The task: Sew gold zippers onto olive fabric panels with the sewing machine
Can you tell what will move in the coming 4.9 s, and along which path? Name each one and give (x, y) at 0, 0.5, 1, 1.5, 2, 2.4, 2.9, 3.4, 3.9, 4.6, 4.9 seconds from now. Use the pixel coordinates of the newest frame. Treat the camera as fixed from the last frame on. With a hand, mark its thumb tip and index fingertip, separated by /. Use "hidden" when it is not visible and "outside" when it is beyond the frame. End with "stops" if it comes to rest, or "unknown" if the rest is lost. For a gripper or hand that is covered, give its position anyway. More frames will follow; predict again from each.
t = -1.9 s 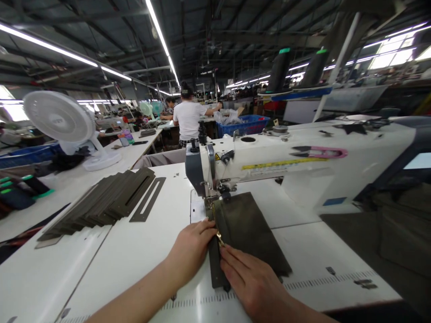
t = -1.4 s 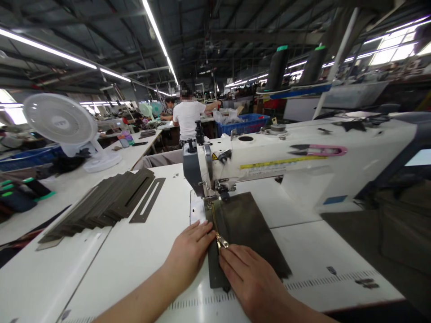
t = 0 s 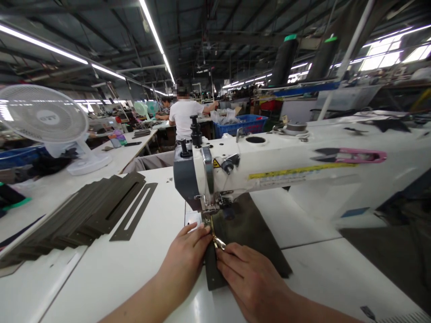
olive fabric panel with gold zipper and slotted trim: (240, 238) (234, 226) (232, 228) (236, 225) (235, 230) (236, 230) (238, 225) (230, 214) (235, 221) (232, 214) (230, 212)
left hand: (204, 247)/(218, 239) (202, 246)/(215, 234) (198, 263)/(218, 236) (201, 261)/(218, 238) (199, 260)/(215, 240) (200, 254)/(215, 245) (203, 248)/(215, 239) (206, 239)/(204, 238) (203, 242)/(210, 241) (201, 241)/(211, 240) (205, 230)/(209, 233)
right hand: (225, 270)/(215, 265) (221, 262)/(215, 257) (218, 219)/(217, 220) (219, 211)/(222, 215) (215, 222)/(218, 223) (223, 271)/(211, 250) (223, 255)/(210, 241) (218, 234)/(217, 241) (222, 246)/(212, 238) (224, 241)/(210, 231) (223, 230)/(208, 225)

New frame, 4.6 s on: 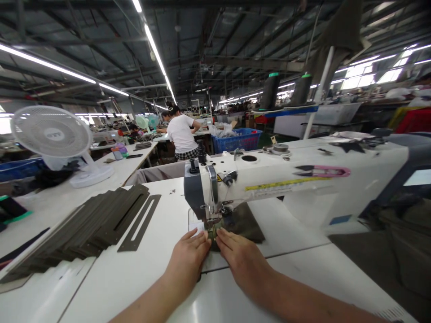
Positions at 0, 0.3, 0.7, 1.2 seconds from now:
left hand: (208, 249)/(216, 248) (211, 238)/(215, 241) (207, 236)/(212, 237) (209, 237)/(212, 240)
right hand: (228, 249)/(215, 240) (226, 238)/(213, 234) (222, 234)/(212, 235) (222, 231)/(211, 234)

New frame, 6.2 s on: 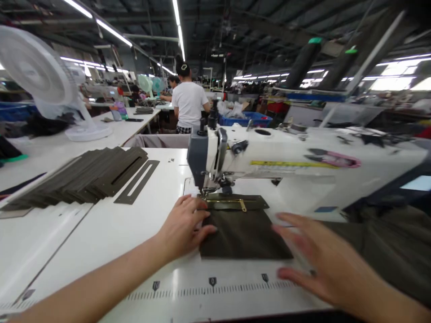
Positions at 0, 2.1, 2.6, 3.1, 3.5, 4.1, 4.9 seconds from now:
olive fabric panel with gold zipper and slotted trim: (239, 224) (237, 221) (235, 219) (235, 217) stops
left hand: (219, 234)/(217, 218) (199, 212)/(204, 208) (202, 208)/(205, 209) (203, 205)/(206, 207) (204, 201)/(205, 203) (203, 200)/(206, 204) (199, 200)/(203, 200)

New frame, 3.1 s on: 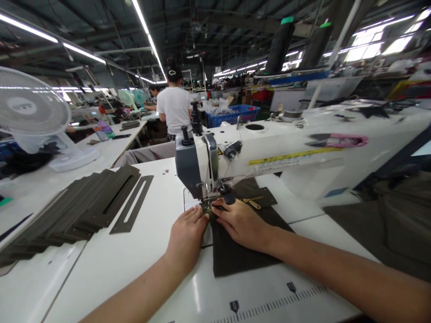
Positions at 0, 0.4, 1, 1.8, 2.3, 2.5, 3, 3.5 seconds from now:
olive fabric panel with gold zipper and slotted trim: (244, 224) (243, 222) (241, 220) (244, 221) (271, 266) (275, 268) outside outside
left hand: (206, 219)/(210, 219) (207, 214)/(209, 215) (206, 213)/(209, 215) (201, 213)/(206, 211) (214, 250)/(213, 230) (221, 246)/(216, 231) (197, 290)/(186, 297) (181, 315)/(182, 297)
right hand: (220, 219)/(213, 216) (219, 214)/(213, 212) (218, 213)/(211, 212) (215, 217)/(213, 206) (255, 243)/(248, 214) (298, 227)/(310, 232) (298, 255)/(296, 257) (291, 282)/(290, 286)

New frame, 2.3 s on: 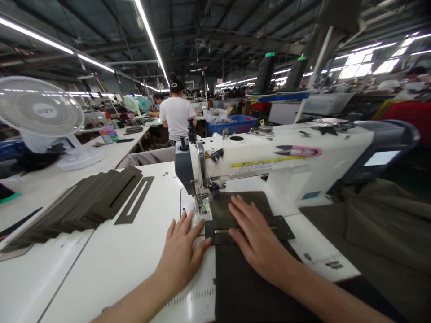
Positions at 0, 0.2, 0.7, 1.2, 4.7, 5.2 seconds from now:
olive fabric panel with gold zipper and slotted trim: (248, 249) (252, 253) (235, 291) (219, 304) hidden hidden
olive fabric panel with gold zipper: hidden hidden hidden hidden (299, 305) (227, 289)
olive slotted trim strip: (135, 199) (135, 199) (135, 199) (135, 199) (152, 234) (145, 242)
left hand: (204, 238)/(204, 222) (209, 234)/(206, 223) (187, 260)/(178, 268) (173, 274)/(175, 268) (150, 278)/(153, 254) (203, 306)/(205, 284)
right hand: (236, 230)/(233, 208) (273, 220)/(284, 226) (267, 238)/(268, 242) (258, 257)/(260, 263) outside (261, 277)/(257, 278)

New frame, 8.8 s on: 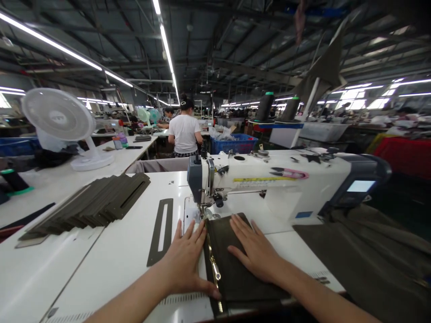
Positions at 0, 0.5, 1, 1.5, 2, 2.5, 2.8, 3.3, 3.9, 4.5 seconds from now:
olive fabric panel with gold zipper: (241, 260) (239, 257) (236, 257) (235, 259) (238, 267) (236, 261) (235, 251) (238, 250) (235, 253) (232, 233)
olive slotted trim strip: (162, 231) (162, 231) (170, 248) (179, 267) (210, 267) (213, 262) (212, 250) (216, 248) (212, 256) (210, 234)
left hand: (219, 290)/(210, 227) (200, 282)/(198, 221) unknown
right hand: (230, 248)/(229, 223) (211, 256)/(210, 228) (217, 251)/(210, 232) (218, 250)/(208, 230) (220, 257)/(207, 233) (217, 245)/(207, 227) (210, 245)/(203, 225) (214, 245)/(208, 225) (216, 253)/(203, 230) (215, 241)/(203, 221)

